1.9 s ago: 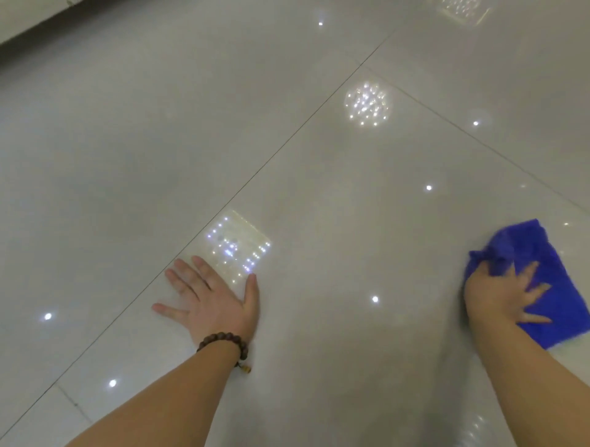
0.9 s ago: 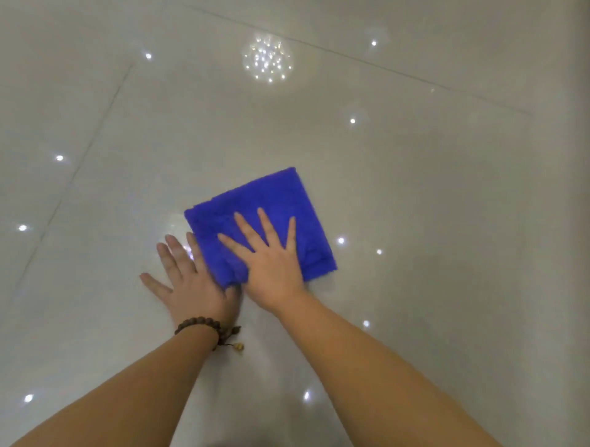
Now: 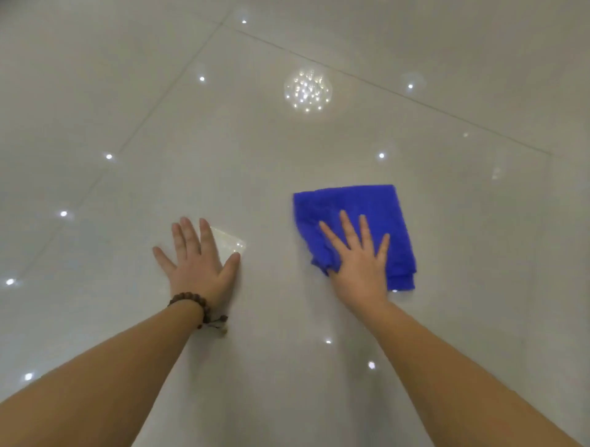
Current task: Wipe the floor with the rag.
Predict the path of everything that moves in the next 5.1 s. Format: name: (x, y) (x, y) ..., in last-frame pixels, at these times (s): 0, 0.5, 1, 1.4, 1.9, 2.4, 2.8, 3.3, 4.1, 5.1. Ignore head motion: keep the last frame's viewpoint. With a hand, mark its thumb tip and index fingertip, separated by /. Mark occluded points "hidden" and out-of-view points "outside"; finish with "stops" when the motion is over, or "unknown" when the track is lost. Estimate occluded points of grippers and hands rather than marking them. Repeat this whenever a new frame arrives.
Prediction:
dark blue rag: (356, 236) (355, 264) (237, 216) (61, 253) (263, 292) outside outside outside (350, 436) outside
left hand: (235, 251)/(202, 220) (71, 319)/(7, 313) (69, 319)/(1, 314) (68, 321)/(13, 312) (70, 322)/(9, 310) (285, 421)/(245, 365) (288, 422)/(244, 365) (291, 421)/(246, 364) (279, 415)/(248, 363) outside/(185, 435)
right hand: (325, 264)/(328, 222) (305, 265)/(333, 238) (215, 238)/(218, 200) (66, 294)/(31, 267) (234, 320)/(239, 277) (446, 414)/(493, 414) outside/(451, 431) outside/(452, 412) outside/(325, 408) outside

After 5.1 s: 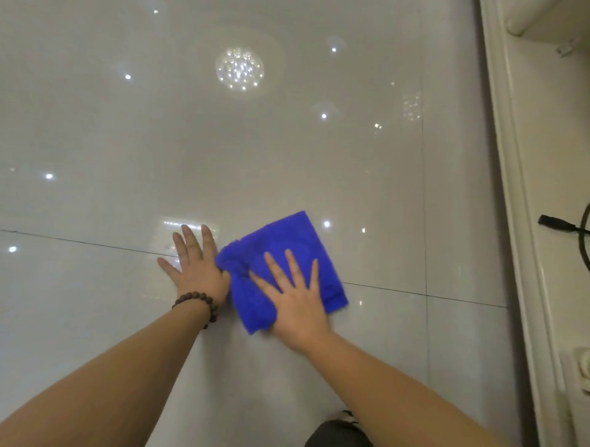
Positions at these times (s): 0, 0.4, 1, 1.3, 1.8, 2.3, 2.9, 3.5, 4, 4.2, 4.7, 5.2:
dark blue rag: (282, 270) (411, 263) (188, 276) (257, 179) (81, 197) (27, 205) (71, 288) (91, 323) (1, 305) (48, 251) (191, 283) (325, 329)
left hand: (228, 253)/(201, 227) (183, 282)/(149, 259) (81, 316)/(28, 304) (38, 313)/outside (32, 309)/outside (31, 309)/outside (39, 317)/outside (31, 420)/outside (33, 416)/outside (30, 416)/outside (48, 411)/outside (206, 425)/(104, 378)
right hand: (260, 324)/(253, 274) (366, 269)/(390, 239) (190, 320)/(157, 288) (221, 197)/(234, 167) (50, 235)/(37, 195) (11, 243)/outside (73, 332)/(41, 299) (113, 363)/(66, 336) (33, 335)/outside (28, 291)/(13, 249) (168, 313)/(165, 269) (286, 343)/(310, 304)

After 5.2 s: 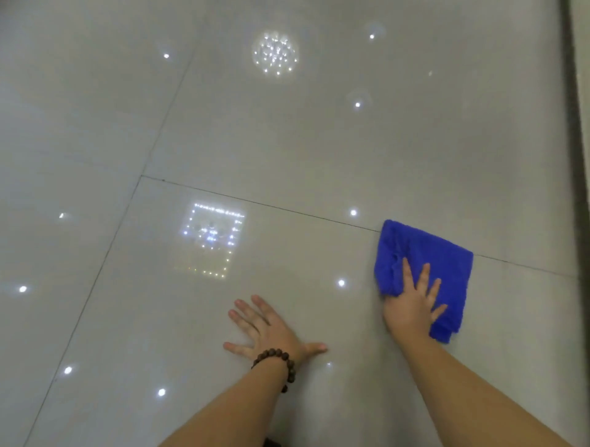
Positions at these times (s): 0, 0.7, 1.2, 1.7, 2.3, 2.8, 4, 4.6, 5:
dark blue rag: (423, 278) (482, 234) (394, 276) (352, 323) (406, 354) (332, 368) (191, 243) (291, 247) (233, 335)
left hand: (331, 340)/(246, 299) (333, 340)/(251, 296) (332, 346)/(251, 299) (345, 378)/(292, 322) (339, 385)/(290, 325) (263, 421)/(197, 380) outside/(71, 437) outside/(70, 438) outside/(109, 439)
right hand: (385, 289)/(408, 258) (451, 252)/(468, 228) (391, 312)/(385, 276) (353, 355)/(340, 319) (401, 395)/(393, 354) (336, 400)/(323, 366) (176, 277)/(181, 246) (271, 278)/(283, 249) (246, 366)/(226, 335)

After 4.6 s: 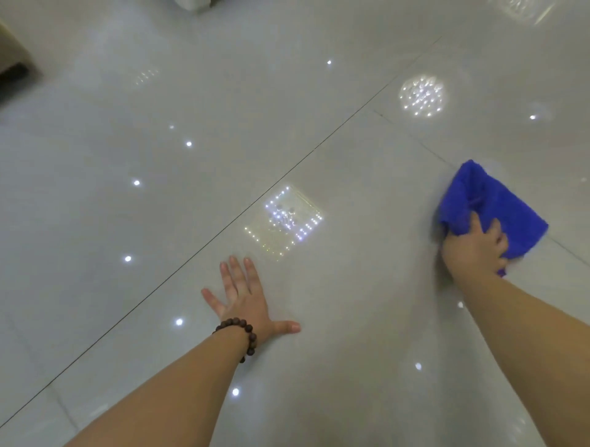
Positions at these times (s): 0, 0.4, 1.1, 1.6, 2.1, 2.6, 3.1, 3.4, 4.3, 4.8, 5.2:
dark blue rag: (488, 215) (397, 260) (586, 440) outside outside outside outside (395, 399) (195, 268) (305, 359) (333, 413)
left hand: (303, 324)/(240, 258) (319, 329)/(273, 275) outside/(432, 372) outside/(432, 379) outside/(436, 382) outside/(384, 388) outside/(269, 361) (219, 395)/(161, 317) (219, 379)/(157, 315) (219, 385)/(157, 313) (188, 377)/(159, 317)
right hand: (447, 234)/(470, 216) (393, 294)/(391, 257) outside/(569, 425) outside outside outside outside (362, 427)/(372, 382) (178, 308)/(173, 270) (278, 394)/(285, 354) outside/(328, 393)

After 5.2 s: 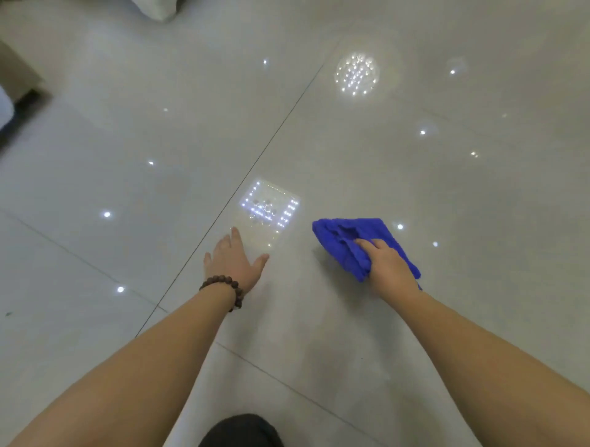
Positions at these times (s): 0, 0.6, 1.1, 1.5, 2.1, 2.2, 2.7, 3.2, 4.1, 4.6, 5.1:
dark blue rag: (362, 247) (536, 112) outside hidden hidden hidden hidden hidden outside outside outside
left hand: (265, 251)/(231, 224) (360, 191)/(325, 163) outside unknown
right hand: (366, 269)/(356, 238) (562, 157)/(557, 111) outside unknown

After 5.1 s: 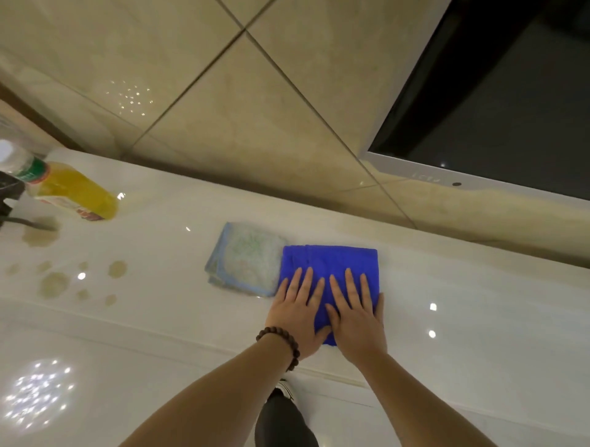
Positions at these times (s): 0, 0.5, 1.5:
dark blue rag: (330, 288) (335, 271) (335, 278)
left hand: (331, 321)/(320, 276) (318, 322)/(323, 276) (329, 315)/(322, 269)
right hand: (331, 302)/(336, 281) (332, 311)/(334, 280) (341, 305)/(353, 276)

